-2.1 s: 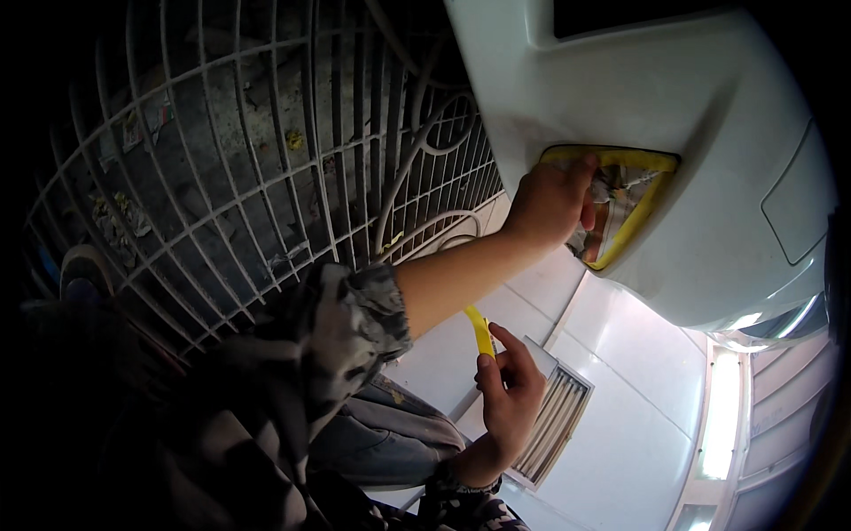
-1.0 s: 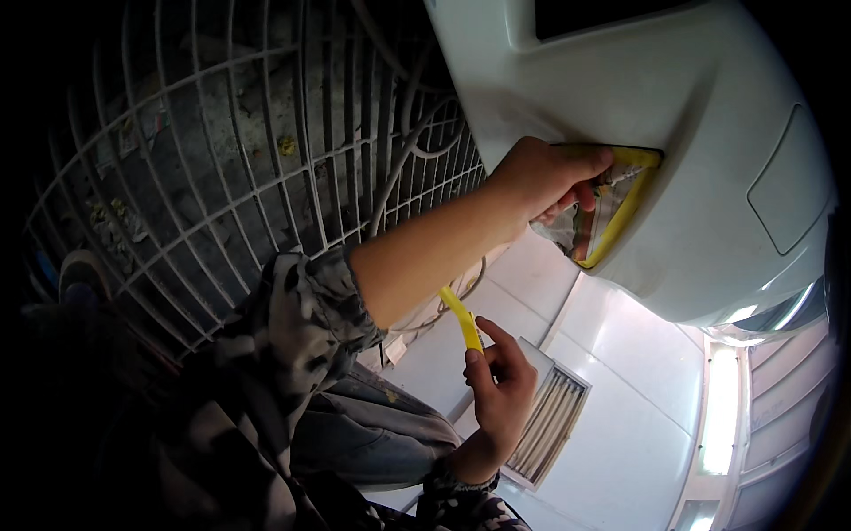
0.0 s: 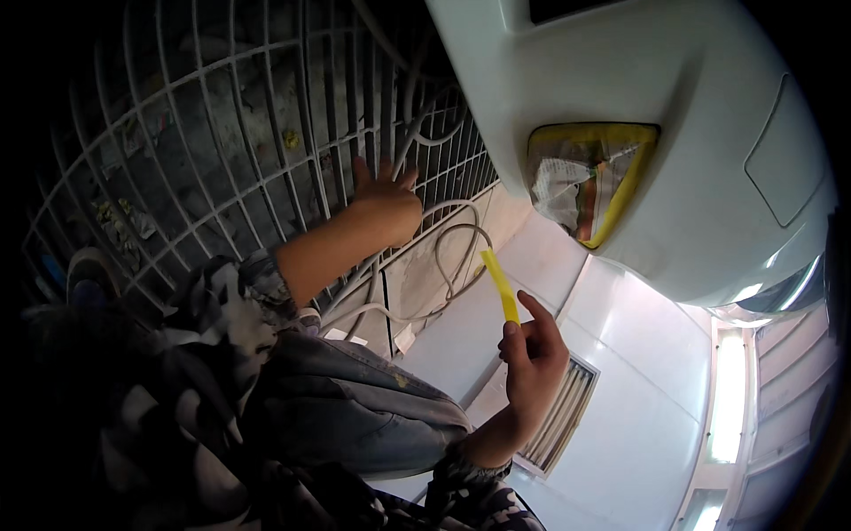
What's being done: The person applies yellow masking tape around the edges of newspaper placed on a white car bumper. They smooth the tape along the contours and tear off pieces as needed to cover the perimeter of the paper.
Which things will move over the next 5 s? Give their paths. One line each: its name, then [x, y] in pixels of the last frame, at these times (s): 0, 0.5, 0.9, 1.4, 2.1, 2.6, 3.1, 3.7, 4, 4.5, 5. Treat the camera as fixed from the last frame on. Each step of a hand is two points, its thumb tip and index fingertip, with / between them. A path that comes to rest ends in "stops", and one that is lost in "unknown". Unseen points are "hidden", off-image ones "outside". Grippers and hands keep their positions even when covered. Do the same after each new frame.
yellow masking tape roll: [512, 313] [520, 315] [534, 303] [599, 268] [711, 194] [707, 196] [700, 203] [701, 218] [693, 223] [678, 220] [633, 319]
left hand: [403, 227]/[410, 218] [413, 257]/[429, 249] [488, 251]/[477, 253] [533, 210]/[519, 212] [549, 140]/[547, 158] [568, 145]/[556, 148] [603, 150]/[596, 149] [636, 141]/[615, 149] [642, 138]/[626, 145] [637, 134]/[623, 140] [635, 143]/[617, 150]
right hand: [508, 325]/[520, 297] [519, 323]/[529, 297] [527, 306]/[537, 282] [590, 270]/[598, 236] [716, 137]/[724, 150] [708, 136]/[720, 144] [716, 153]/[721, 156] [723, 167]/[721, 167] [710, 189]/[710, 188] [698, 195]/[696, 198] [658, 315]/[660, 324]

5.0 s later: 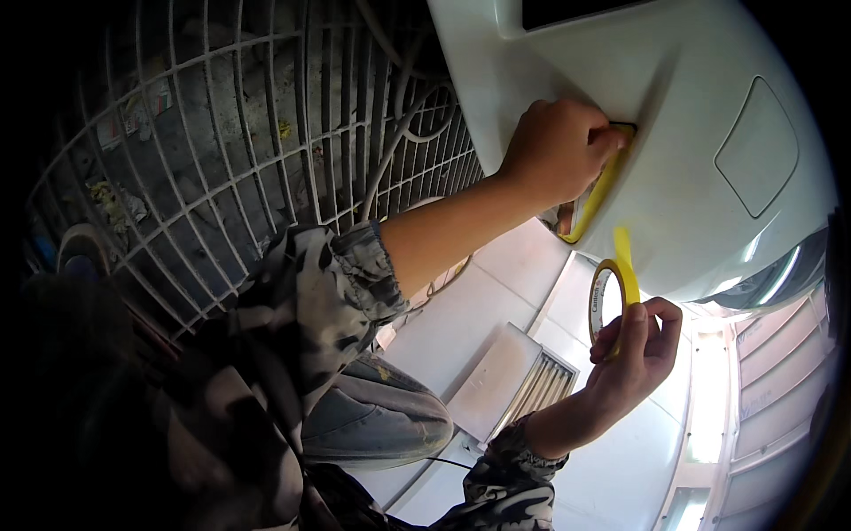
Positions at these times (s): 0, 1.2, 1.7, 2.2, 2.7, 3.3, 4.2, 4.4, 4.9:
yellow masking tape roll: [613, 304] [480, 334] [542, 258] [529, 197] [487, 120] [488, 117] [496, 128] [493, 129] [530, 177]
left hand: [617, 141]/[599, 147] [611, 142]/[605, 138] [612, 142]/[625, 130] [612, 134]/[614, 122] [619, 143]/[616, 124] [610, 141]/[618, 134] [598, 141]/[620, 138] [593, 131]/[611, 131] [583, 155]/[615, 143]
right hand: [637, 300]/[638, 309] [499, 335]/[502, 331] [576, 245]/[562, 249] [611, 137]/[561, 154] [611, 138]/[590, 114] [605, 138]/[582, 118] [613, 143]/[584, 121] [613, 143]/[583, 123] [605, 147]/[579, 131]

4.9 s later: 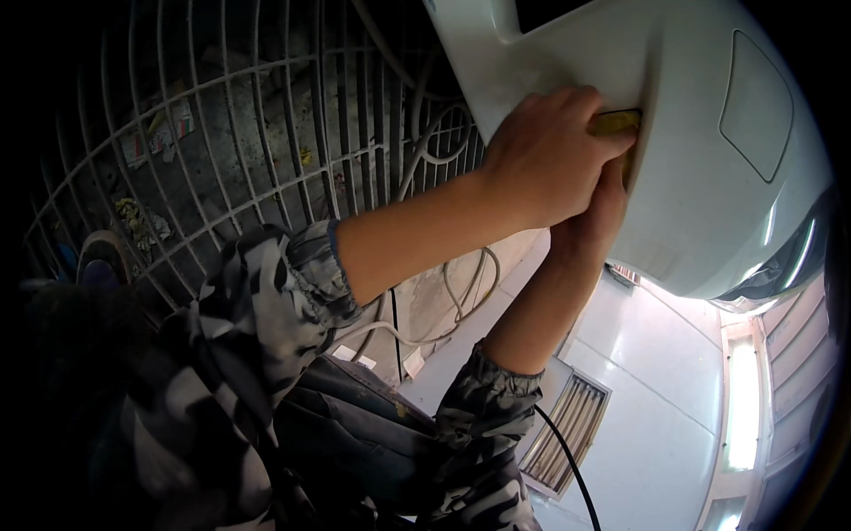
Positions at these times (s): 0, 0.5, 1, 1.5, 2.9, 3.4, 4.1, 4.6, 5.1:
yellow masking tape roll: [542, 178] [585, 234] [568, 258] [497, 237] [474, 228] [446, 205] [503, 222] [481, 236] [515, 223]
left hand: [591, 149]/[621, 134] [592, 144]/[591, 129] [555, 204]/[552, 193] [507, 192]/[503, 183] [496, 191]/[495, 182] [513, 146]/[507, 140] [521, 167]/[521, 156] [518, 150]/[513, 144] [533, 182]/[529, 172]
right hand: [613, 141]/[586, 129] [629, 247]/[625, 230] [568, 284]/[584, 266] [497, 209]/[487, 187] [511, 189]/[495, 184] [495, 187]/[490, 167] [538, 197]/[550, 181] [509, 204]/[499, 201] [544, 186]/[542, 180]

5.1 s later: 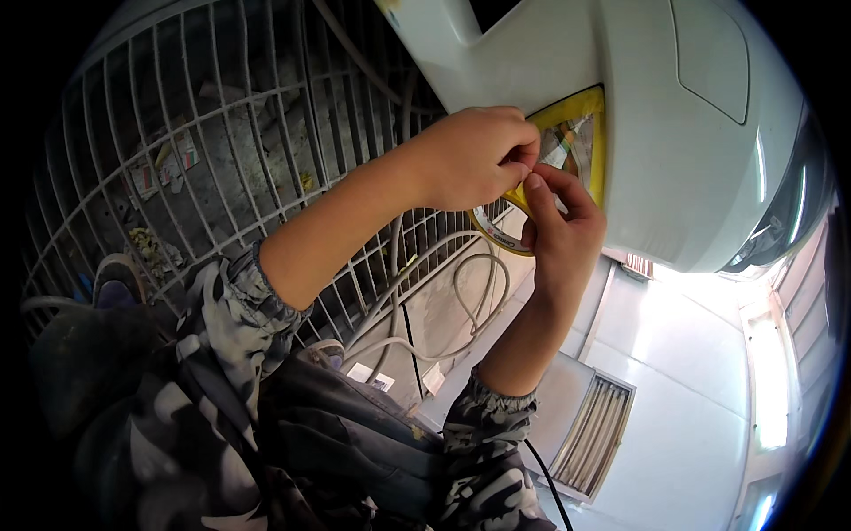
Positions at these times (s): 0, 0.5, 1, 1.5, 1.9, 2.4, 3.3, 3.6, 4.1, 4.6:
yellow masking tape roll: [508, 219] [510, 199] [519, 207] [525, 217] [527, 225] [526, 232] [513, 228] [508, 226] [493, 224] [488, 229]
left hand: [519, 175]/[514, 167] [549, 152]/[543, 144] [583, 110]/[577, 107] [595, 98]/[589, 97] [594, 94]/[588, 98] [594, 94]/[588, 96] [588, 117]/[597, 102] [588, 113]/[599, 98] [570, 122]/[603, 98] [568, 129]/[604, 109]
right hand: [531, 178]/[529, 174] [571, 159]/[563, 156] [580, 159]/[573, 149] [574, 164]/[559, 162] [573, 168]/[557, 168] [580, 172]/[562, 168] [561, 167]/[541, 170] [557, 166]/[536, 166] [532, 158]/[520, 162] [529, 164]/[515, 170]

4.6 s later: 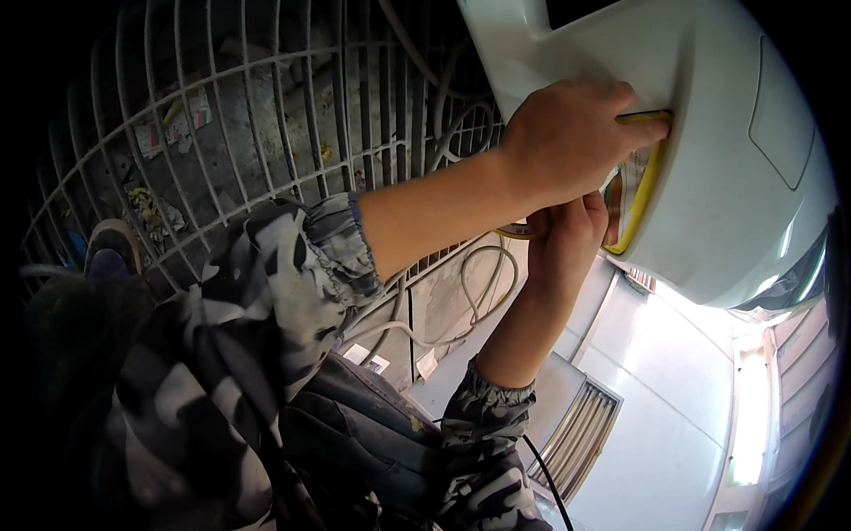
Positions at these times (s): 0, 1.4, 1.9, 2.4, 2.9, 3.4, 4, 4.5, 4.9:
yellow masking tape roll: [516, 230] [501, 237] [501, 232] [510, 218] [561, 255] [548, 231] [524, 228] [565, 218] [581, 212]
left hand: [613, 142]/[651, 128] [604, 159]/[643, 150] [600, 147]/[645, 140] [576, 117]/[626, 110] [553, 182]/[570, 165] [519, 232]/[542, 215] [512, 201]/[516, 199] [561, 119]/[568, 114] [577, 128]/[583, 120]
right hand: [567, 169]/[552, 173] [548, 176]/[537, 182] [551, 171]/[537, 174] [561, 185]/[547, 175] [558, 275]/[585, 245] [516, 242]/[549, 235] [511, 227]/[538, 209] [566, 215]/[568, 208] [585, 212]/[578, 210]

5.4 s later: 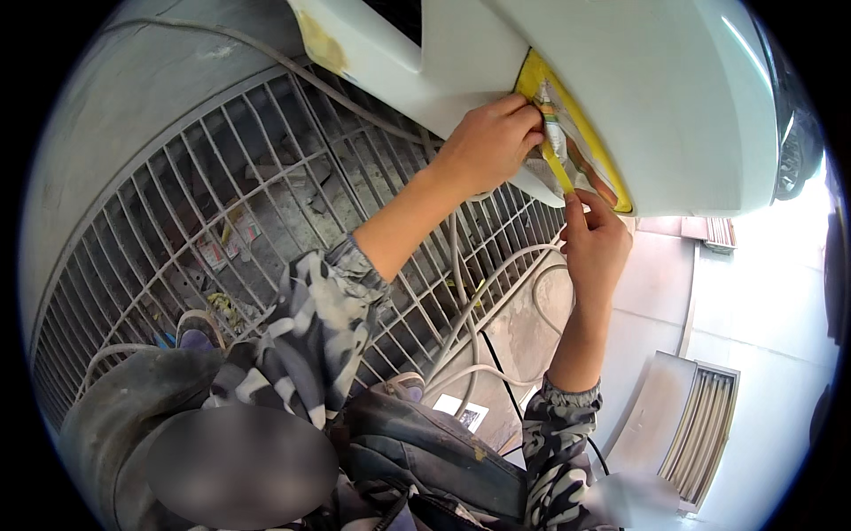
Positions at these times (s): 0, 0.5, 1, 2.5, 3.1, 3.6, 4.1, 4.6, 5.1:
yellow masking tape roll: [570, 194] [592, 189] [599, 232] [584, 275] [544, 254] [519, 206] [543, 230] [529, 220] [571, 219]
left hand: [540, 140]/[534, 127] [552, 151]/[540, 142] [560, 147]/[560, 143] [611, 196]/[598, 192] [510, 106]/[514, 120] [516, 129]/[511, 137] [529, 209]/[533, 188] [500, 194]/[502, 187] [508, 92]/[504, 87]
right hand: [574, 199]/[572, 199] [591, 187]/[587, 188] [591, 220]/[599, 207] [606, 251]/[596, 250] [559, 229]/[548, 229] [528, 196]/[532, 174] [540, 242]/[549, 225] [511, 234]/[530, 215] [569, 212]/[569, 209]

